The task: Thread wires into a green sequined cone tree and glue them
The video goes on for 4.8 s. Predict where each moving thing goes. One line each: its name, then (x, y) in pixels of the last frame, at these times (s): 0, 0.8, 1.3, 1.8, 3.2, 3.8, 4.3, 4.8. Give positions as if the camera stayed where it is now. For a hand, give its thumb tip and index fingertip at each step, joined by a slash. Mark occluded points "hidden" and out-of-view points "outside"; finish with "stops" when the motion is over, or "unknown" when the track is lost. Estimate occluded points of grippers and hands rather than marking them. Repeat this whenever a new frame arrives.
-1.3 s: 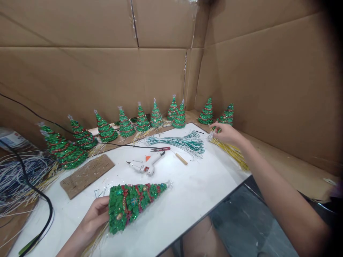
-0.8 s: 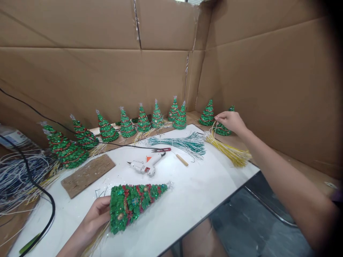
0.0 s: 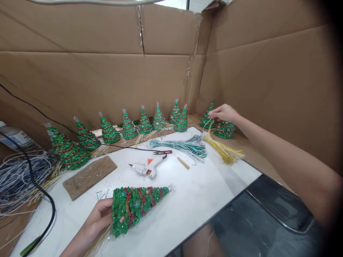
thin yellow and white wire: (209, 126) (192, 135) (125, 200) (125, 209) (158, 233) (143, 253) (142, 256) (140, 224)
left hand: (119, 213)/(123, 204) (120, 216)/(124, 205) (112, 206)/(115, 206) (81, 194)/(87, 186) (151, 256)/outside outside/(147, 250) outside/(150, 250) (105, 234)/(108, 223)
right hand: (213, 108)/(213, 108) (190, 107)/(184, 111) (159, 141)/(152, 139) (152, 153)/(143, 152) (159, 251)/(148, 230) (147, 249)/outside (145, 254)/outside (147, 223)/(147, 228)

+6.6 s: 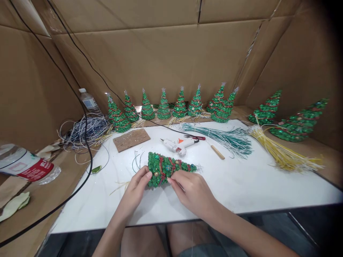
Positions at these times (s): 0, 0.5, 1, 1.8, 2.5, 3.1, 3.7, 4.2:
left hand: (151, 171)/(152, 179) (151, 171)/(154, 177) (152, 172)/(158, 172) (155, 173)/(154, 183) (156, 173)/(153, 190) (159, 173)/(158, 189) (162, 175)/(158, 188) (150, 167)/(144, 186)
right hand: (172, 177)/(175, 186) (179, 181)/(183, 191) (179, 179)/(181, 188) (180, 178)/(181, 186) (181, 175)/(180, 183) (175, 177)/(176, 184) (174, 177)/(175, 185) (179, 176)/(180, 187)

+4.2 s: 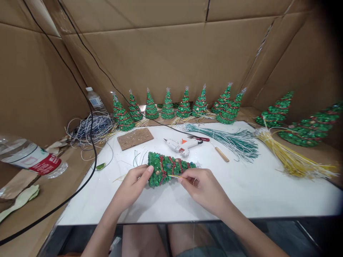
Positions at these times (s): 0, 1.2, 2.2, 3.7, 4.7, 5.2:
thin yellow and white wire: (175, 176) (175, 183) (175, 179) (172, 178) (170, 174) (165, 177)
left hand: (152, 167)/(147, 185) (147, 175)/(150, 179) (147, 184)/(155, 184) (138, 185)/(150, 177) (146, 179)/(149, 184) (142, 181)/(145, 186)
right hand: (181, 177)/(183, 188) (181, 196)/(177, 195) (186, 179)/(182, 187) (183, 180)/(174, 180) (178, 175)/(171, 176) (171, 181)/(169, 184)

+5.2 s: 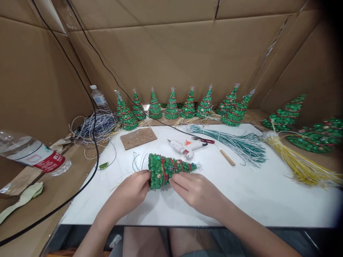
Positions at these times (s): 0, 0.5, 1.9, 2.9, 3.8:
thin yellow and white wire: (170, 180) (172, 181) (141, 214) hidden hidden
left hand: (146, 182)/(149, 188) (147, 180)/(149, 185) (149, 178)/(152, 182) (150, 175)/(145, 179) (148, 175)/(148, 182)
right hand: (177, 185)/(174, 187) (177, 180)/(175, 184) (172, 179)/(171, 156) (161, 183)/(161, 155) (162, 183)/(160, 157)

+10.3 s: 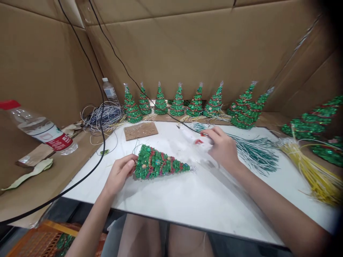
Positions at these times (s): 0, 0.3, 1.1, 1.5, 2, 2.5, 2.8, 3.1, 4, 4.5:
white hot glue gun: (197, 148) (207, 154) (194, 177) (192, 176) (192, 175) (193, 173) (193, 173) (194, 173) (195, 152) (191, 149)
left hand: (135, 160)/(137, 167) (142, 170)/(134, 175) (141, 164)/(130, 174) (141, 163)/(132, 174) (142, 164)/(132, 174) (141, 164)/(132, 174) (141, 164)/(132, 173) (142, 167)/(134, 172) (140, 165)/(139, 165) (139, 161)/(138, 161)
right hand: (206, 141)/(201, 135) (205, 144)/(206, 144) (197, 153)/(195, 156) (197, 152)/(193, 157) (196, 152)/(194, 157) (192, 153)/(195, 156) (192, 151)/(195, 155) (195, 150)/(198, 154) (211, 153)/(199, 139) (208, 151)/(196, 140)

